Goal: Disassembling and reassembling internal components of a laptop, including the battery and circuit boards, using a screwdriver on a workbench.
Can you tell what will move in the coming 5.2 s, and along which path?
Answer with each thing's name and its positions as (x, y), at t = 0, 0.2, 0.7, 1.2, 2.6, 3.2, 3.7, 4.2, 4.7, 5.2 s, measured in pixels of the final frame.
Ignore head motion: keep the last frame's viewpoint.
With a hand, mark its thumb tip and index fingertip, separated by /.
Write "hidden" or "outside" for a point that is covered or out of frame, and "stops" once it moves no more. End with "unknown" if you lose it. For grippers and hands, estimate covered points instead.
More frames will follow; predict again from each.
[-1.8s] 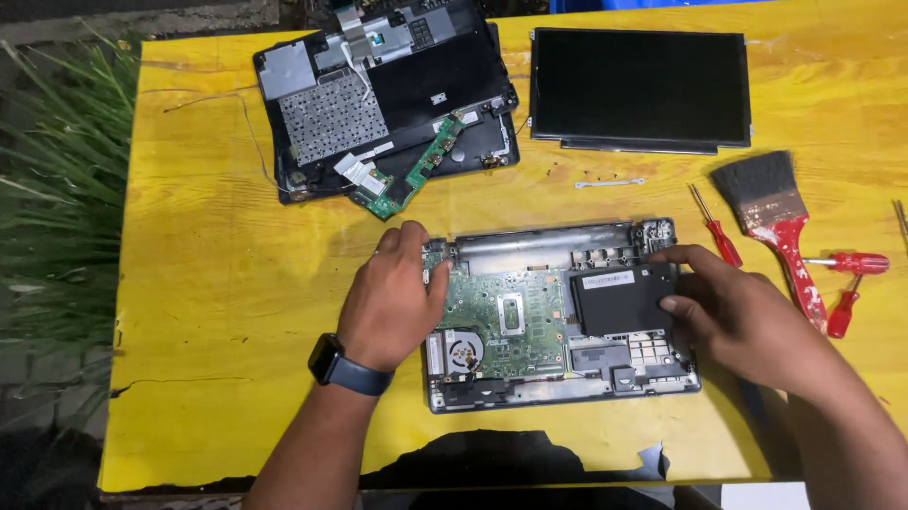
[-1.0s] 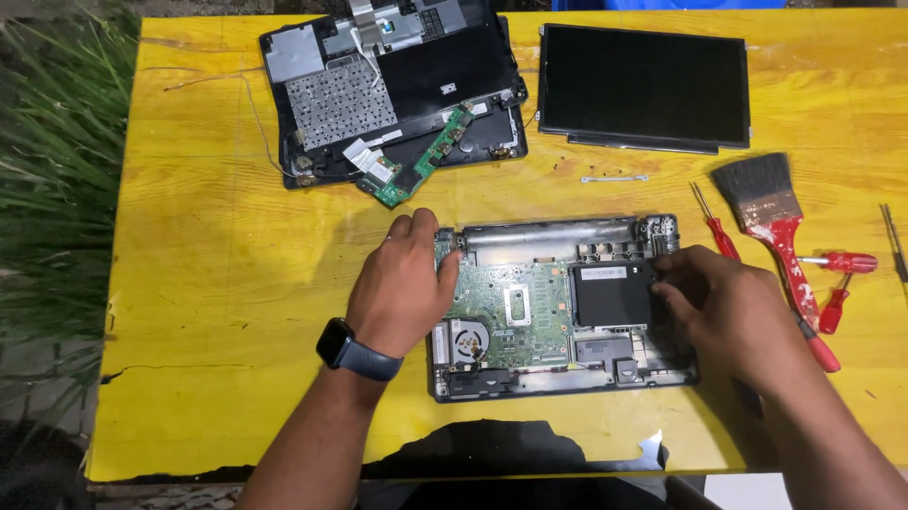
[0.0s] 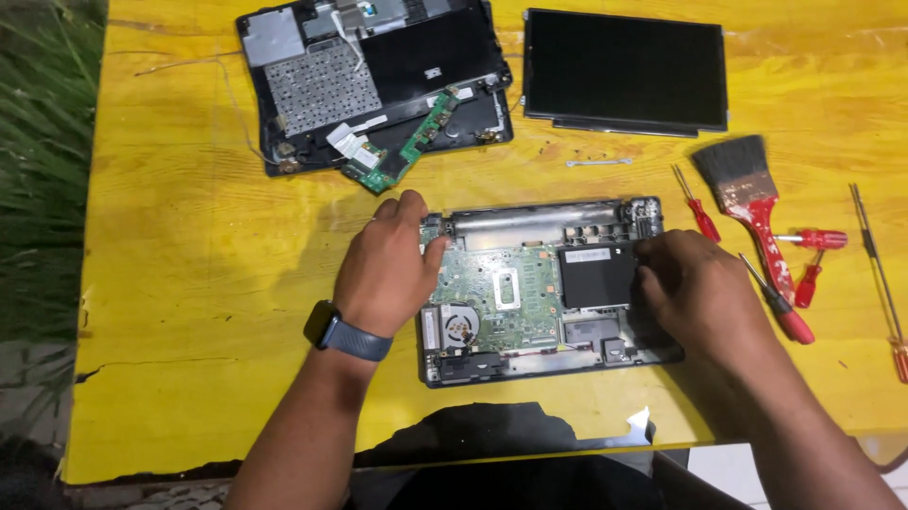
black hard drive with white label: (599, 276) (600, 275) (608, 275) (616, 268) (612, 273) (620, 280) (582, 260) (581, 254) (581, 232) (578, 234)
thin silver metal bracket: (599, 162) (599, 162) (599, 162) (599, 162) (599, 162) (599, 162) (599, 162) (600, 168) (587, 231) (585, 233)
left hand: (443, 240)/(421, 217) (484, 254)/(485, 235) (581, 336)/(588, 299) (600, 314)/(609, 284) (588, 301)/(598, 297) (594, 281)/(589, 257) (558, 258)/(552, 244) (557, 254)/(547, 242) (567, 240)/(559, 223) (565, 244)/(558, 223)
right hand: (645, 278)/(642, 252) (654, 287)/(649, 261) (664, 302)/(650, 281) (667, 291)/(656, 266) (656, 276)/(668, 277) (682, 302)/(690, 293) (667, 186)/(652, 172) (630, 169)/(628, 158) (636, 228)/(638, 218) (633, 233)/(634, 222)

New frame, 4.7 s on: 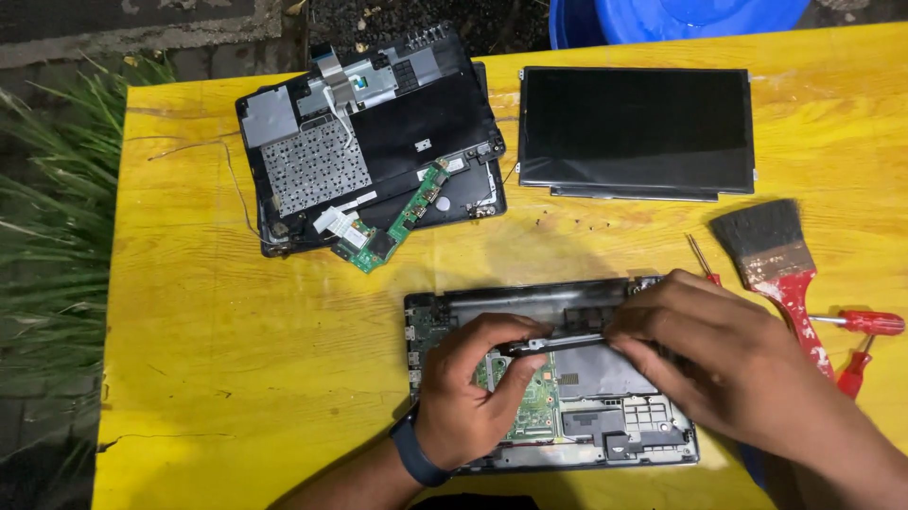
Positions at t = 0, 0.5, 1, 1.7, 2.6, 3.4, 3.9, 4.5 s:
black hard drive with white label: (556, 346) (552, 349) (554, 352) (565, 359) (558, 375) (520, 359) (517, 362) (547, 360)
thin silver metal bracket: (565, 340) (562, 343) (563, 345) (583, 355) (573, 373) hidden hidden (570, 357)
left hand: (541, 354)/(533, 333) (538, 358)/(530, 336) (541, 360)/(534, 341) (536, 363)/(532, 353) (538, 370)/(540, 360) (530, 371)/(534, 350) stops
right hand: (612, 353)/(616, 339) (608, 358)/(611, 343) (614, 365)/(608, 352) (749, 335)/(755, 306) (582, 256)/(588, 249) (531, 378)/(534, 364) (529, 378)/(534, 364) (726, 351)/(724, 340)

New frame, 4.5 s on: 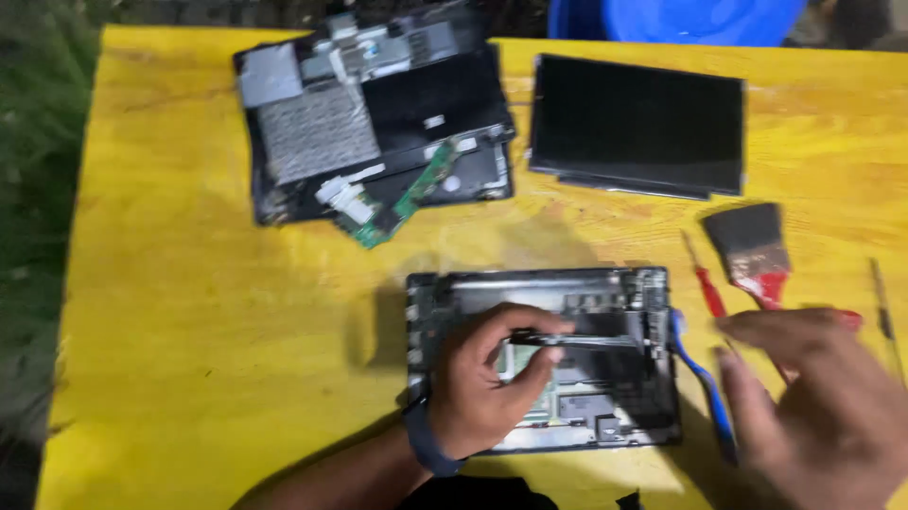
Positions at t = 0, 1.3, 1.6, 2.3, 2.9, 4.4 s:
black hard drive with white label: (570, 341) (570, 332) (561, 328) (571, 340) (573, 342) (571, 366)
thin silver metal bracket: (593, 339) (589, 326) (580, 324) (593, 335) (593, 338) hidden
long screwdriver with translucent red handle: (887, 329) hidden (862, 385) (729, 311) (725, 318) (719, 316)

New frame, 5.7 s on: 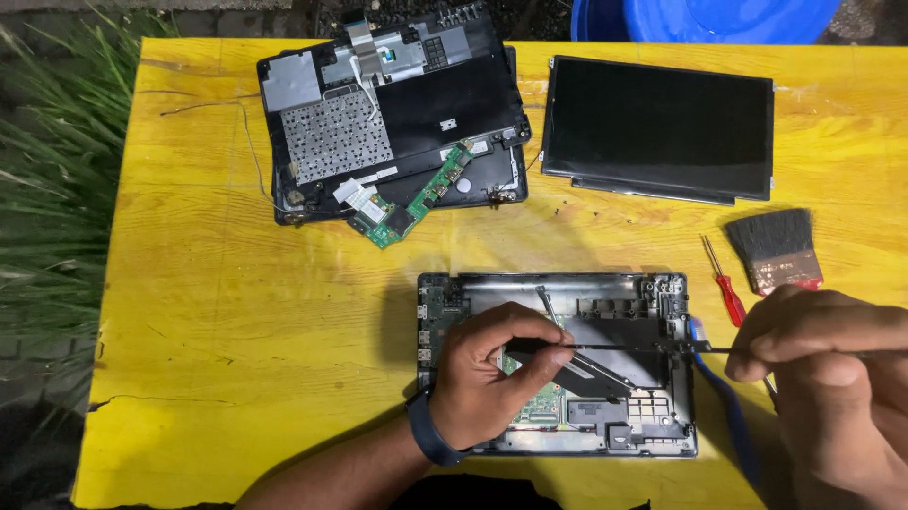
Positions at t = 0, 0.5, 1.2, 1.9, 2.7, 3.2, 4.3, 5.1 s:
black hard drive with white label: (575, 371) (575, 370) (569, 355) (527, 401) (525, 386) (513, 403) (526, 395) (556, 351)
thin silver metal bracket: (548, 305) (547, 305) (587, 320) (564, 326) (571, 333) (570, 331) (595, 342) (576, 342)
long screwdriver with translucent red handle: (731, 351) (723, 366) (801, 345) (791, 318) (827, 340) (828, 339) (731, 359) (671, 348)
tiny screw: hidden hidden hidden (569, 233) (587, 223) (586, 224) (526, 237) (578, 195)
left hand: (570, 351)/(564, 343) (571, 358)/(564, 345) (564, 344)/(559, 308) (549, 332)/(554, 290) (545, 316)/(543, 304) (542, 329)/(536, 315) (530, 343)/(532, 337) (537, 345)/(515, 316)
right hand: (835, 359)/(774, 352) (824, 380)/(755, 369) (741, 350)/(699, 337) (738, 305)/(708, 299) (742, 313)/(706, 301) (741, 317)/(705, 305) (656, 361)/(649, 330) (632, 375)/(651, 356)

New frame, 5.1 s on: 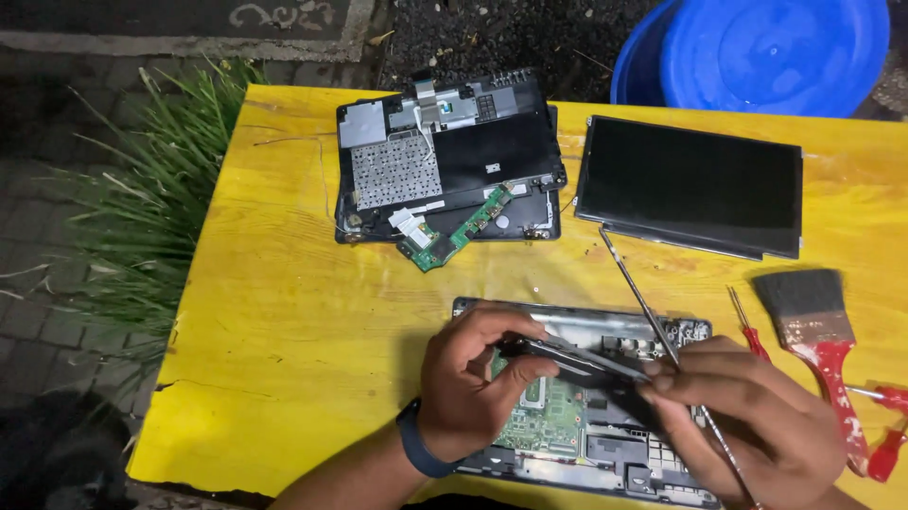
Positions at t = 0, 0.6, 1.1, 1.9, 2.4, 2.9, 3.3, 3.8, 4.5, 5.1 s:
black hard drive with white label: (575, 366) (559, 359) (562, 364) (555, 376) (557, 379) (561, 379) (549, 364) (465, 282) (474, 280) (477, 288)
thin silver metal bracket: (593, 358) (573, 358) (569, 361) (560, 374) (561, 379) (562, 378) (567, 364) (476, 278) (487, 276) (494, 284)
long screwdriver with translucent red handle: (681, 371) (656, 368) (649, 370) (637, 375) (634, 377) (631, 379) (668, 371) (698, 319) (681, 319) (715, 323)
tiny screw: (602, 229) (573, 232) (558, 233) (573, 237) (568, 246) (567, 245) (582, 234) (536, 281) (536, 289) (543, 281)
left hand: (557, 359)/(539, 330) (553, 366)/(544, 338) (542, 365)/(531, 351) (563, 385)/(553, 370) (558, 380)/(550, 373) (557, 380)/(549, 376) (536, 364)/(529, 355) (459, 285)/(450, 282) (470, 281)/(466, 275) (482, 283)/(482, 284)
right hand: (644, 394)/(661, 376) (617, 389)/(631, 369) (602, 400)/(620, 361) (606, 405)/(614, 387) (607, 404)/(612, 392) (605, 406)/(609, 395) (647, 381)/(637, 361) (636, 314)/(624, 301) (625, 318)/(620, 305) (651, 318)/(642, 306)

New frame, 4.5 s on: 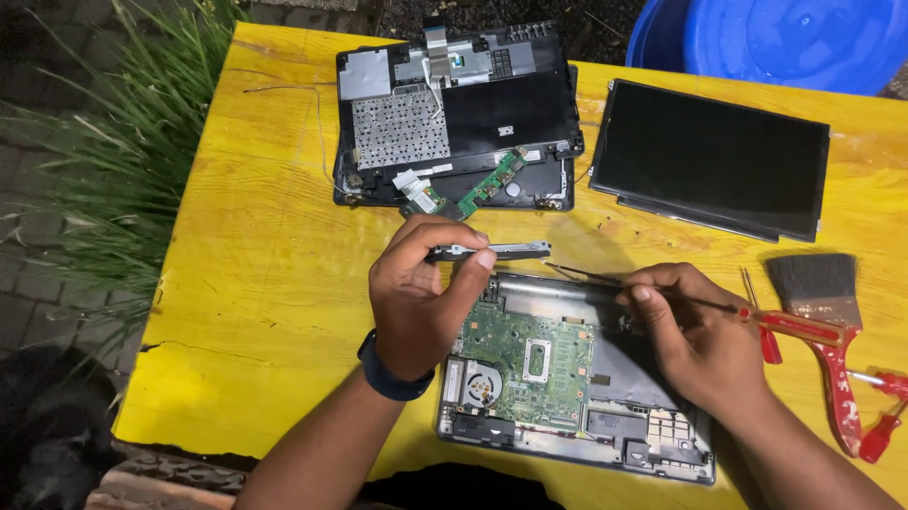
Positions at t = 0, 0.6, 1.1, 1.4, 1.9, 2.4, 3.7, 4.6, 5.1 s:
black hard drive with white label: (490, 252) (492, 260) (544, 324) (550, 333) (563, 357) (568, 364) (567, 354) stops
thin silver metal bracket: (504, 248) (510, 257) (560, 327) (566, 336) (582, 351) (587, 357) (586, 350) (577, 355) (580, 354)
long screwdriver with translucent red handle: (698, 300) (738, 306) (785, 355) (786, 371) (770, 392) (778, 412) (761, 406) (738, 417) (737, 398)
left hand: (485, 253)/(481, 246) (498, 255)/(498, 256) (554, 323)/(553, 315) (563, 336)/(562, 326) (574, 368)/(582, 359) (577, 374)/(582, 368) (572, 362)/(579, 354) (584, 365)/(582, 348) (586, 364)/(583, 348)
right hand: (639, 298)/(633, 284) (669, 299)/(660, 286) (726, 340)/(705, 333) (737, 356)/(711, 344) (782, 397)/(749, 384) (773, 415)/(742, 403) (789, 415)/(752, 402) (746, 429)/(735, 401) (736, 417)/(742, 384)

